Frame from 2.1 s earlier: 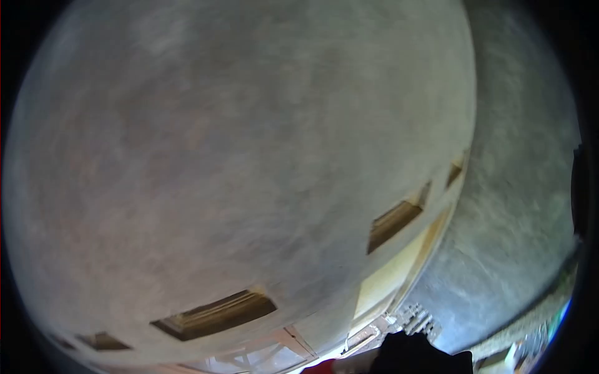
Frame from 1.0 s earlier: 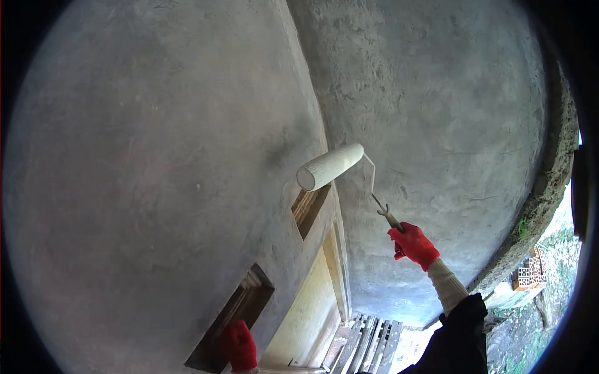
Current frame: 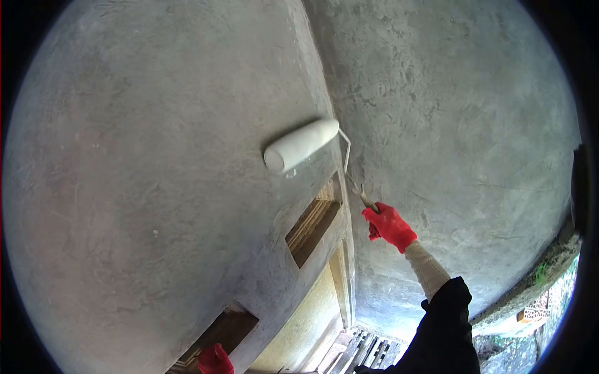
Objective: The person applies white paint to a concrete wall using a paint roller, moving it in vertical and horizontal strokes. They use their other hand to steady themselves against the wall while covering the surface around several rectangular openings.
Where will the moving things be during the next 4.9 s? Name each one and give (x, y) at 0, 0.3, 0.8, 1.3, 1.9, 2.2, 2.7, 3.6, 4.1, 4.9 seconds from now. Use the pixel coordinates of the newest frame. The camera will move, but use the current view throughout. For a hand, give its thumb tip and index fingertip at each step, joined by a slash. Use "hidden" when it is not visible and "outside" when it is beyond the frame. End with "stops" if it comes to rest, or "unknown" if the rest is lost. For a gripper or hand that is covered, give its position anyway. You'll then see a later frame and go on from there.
white paint roller: (301, 145) (283, 77) (311, 183) (270, 140) (366, 211) (264, 173) (313, 198) (295, 87) (309, 159) (303, 113)
left hand: (215, 343)/(216, 345) (211, 342)/(209, 347) (209, 338)/(215, 343) (207, 339)/(208, 340) (202, 338)/(198, 338) (202, 339)/(199, 341) (211, 333)/(211, 339) (260, 304)/(251, 297) (224, 262)/(212, 252) (354, 187)/(341, 180)
right hand: (364, 210)/(367, 218) (355, 150)/(358, 162) (368, 231)/(371, 235) (357, 201)/(359, 206) (363, 225)/(365, 230) (365, 220)/(366, 225) (371, 237)/(372, 242) (357, 156)/(357, 167) (364, 211)/(365, 218) (366, 181)/(365, 191)

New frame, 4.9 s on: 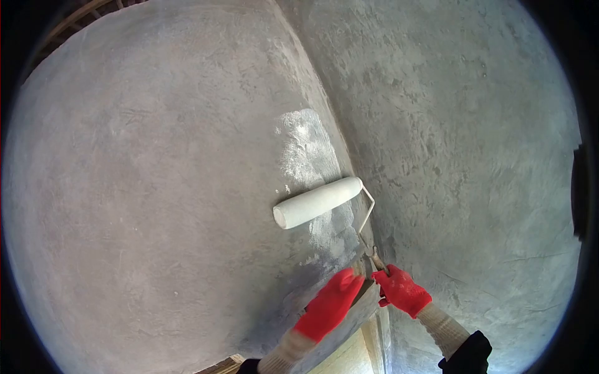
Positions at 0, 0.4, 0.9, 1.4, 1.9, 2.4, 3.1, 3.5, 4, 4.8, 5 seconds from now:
white paint roller: (318, 202) (316, 193) (285, 91) (260, 84) (287, 144) (252, 66) (234, 40) (279, 134) (241, 72) (284, 141) (314, 208)
left hand: (357, 280)/(351, 269) (375, 235)/(375, 234) (283, 222)/(279, 208) (156, 220)/(149, 206) (159, 220)/(152, 207) (163, 221)/(158, 209) (165, 218)/(159, 208) stops
right hand: (376, 272)/(378, 279) (378, 269)/(375, 270) (343, 168)/(349, 178) (329, 163)/(334, 166) (347, 223)/(350, 231) (316, 134)/(321, 148) (288, 88)/(299, 110) (339, 210)/(345, 226) (307, 137)/(320, 160) (348, 222)/(352, 232) (364, 276)/(367, 281)

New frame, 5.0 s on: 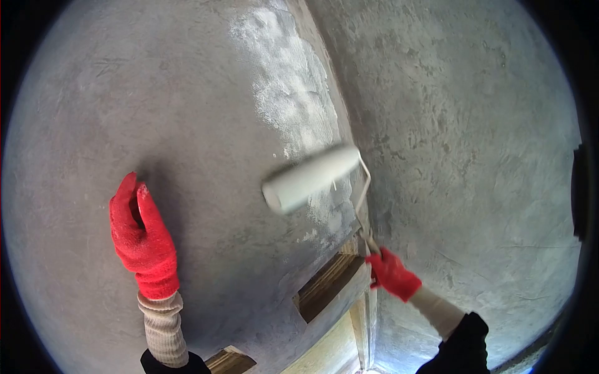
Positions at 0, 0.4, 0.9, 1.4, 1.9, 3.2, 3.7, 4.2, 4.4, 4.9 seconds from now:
white paint roller: (312, 178) (324, 215) (329, 250) (330, 254) (328, 233) (335, 264) (319, 210) (319, 206) (331, 254) (327, 237)
right hand: (368, 255)/(368, 259) (377, 284)/(376, 288) (377, 303)/(378, 306) (375, 302)/(377, 306) (378, 289)/(379, 292) (386, 308)/(388, 312) (379, 268)/(381, 272) (377, 267)/(379, 273) (377, 301)/(380, 305) (376, 292)/(380, 295)

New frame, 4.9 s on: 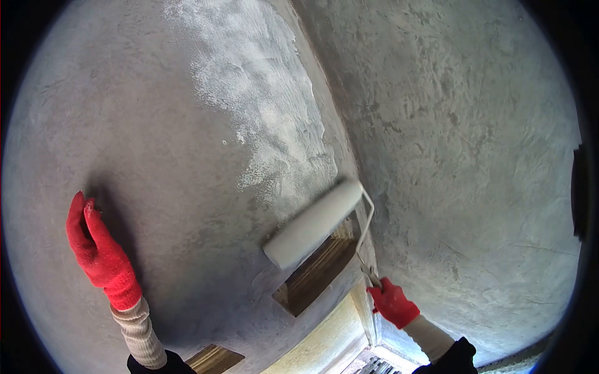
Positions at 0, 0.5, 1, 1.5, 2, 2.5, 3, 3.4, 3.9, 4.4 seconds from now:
white paint roller: (314, 223) (287, 161) (278, 140) (304, 201) (277, 128) (333, 241) (312, 194) (230, 26) hidden hidden
left hand: (86, 208)/(78, 192) (86, 208)/(79, 191) (78, 217)/(69, 201) (315, 294)/(311, 278) (364, 190)/(369, 204) (396, 284)/(398, 286) (384, 249)/(388, 254) (327, 202)/(319, 184) (132, 207)/(109, 187) (103, 193)/(87, 179)
right hand: (368, 287)/(374, 289) (361, 249)/(363, 252) (361, 231)/(365, 236) (366, 273)/(368, 275) (369, 227)/(366, 229) (394, 302)/(394, 306) (384, 266)/(381, 267) (333, 118)/(340, 137) outside outside

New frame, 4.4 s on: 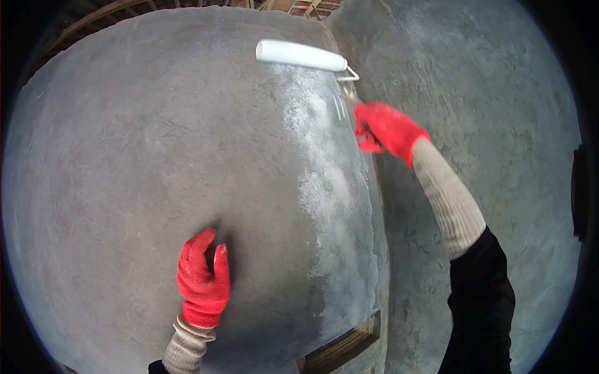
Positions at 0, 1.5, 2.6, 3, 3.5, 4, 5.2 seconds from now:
white paint roller: (301, 55) (324, 150) (290, 42) (285, 40) (285, 48) (312, 165) (349, 327)
left hand: (220, 246)/(211, 231) (211, 252)/(195, 230) (205, 249)/(193, 232) (210, 251)/(198, 232) (212, 252)/(201, 233) (208, 252)/(194, 233) (149, 302)/(138, 282)
right hand: (360, 106)/(363, 124) (392, 235)/(386, 239) (335, 73)/(345, 83) (321, 58)/(330, 73) (322, 80)/(328, 94) (370, 256)/(370, 254) outside

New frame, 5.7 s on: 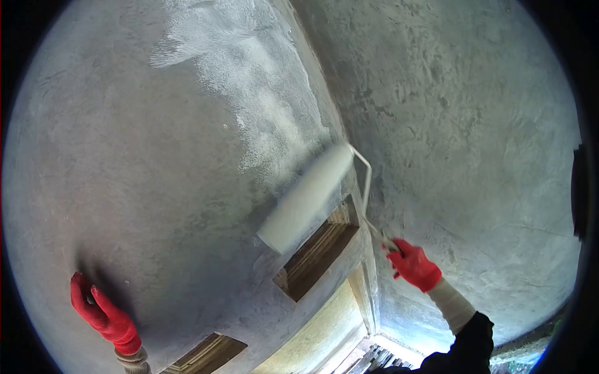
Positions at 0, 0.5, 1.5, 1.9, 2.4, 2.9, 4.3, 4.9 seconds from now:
white paint roller: (306, 197) (330, 235) (151, 114) (162, 127) (81, 29) (99, 65) hidden hidden
right hand: (389, 252)/(386, 243) (401, 269)/(399, 263) (283, 227)/(292, 214) (283, 255)/(293, 242) (164, 102)/(199, 97) (217, 208)/(213, 175) outside/(160, 4) unknown

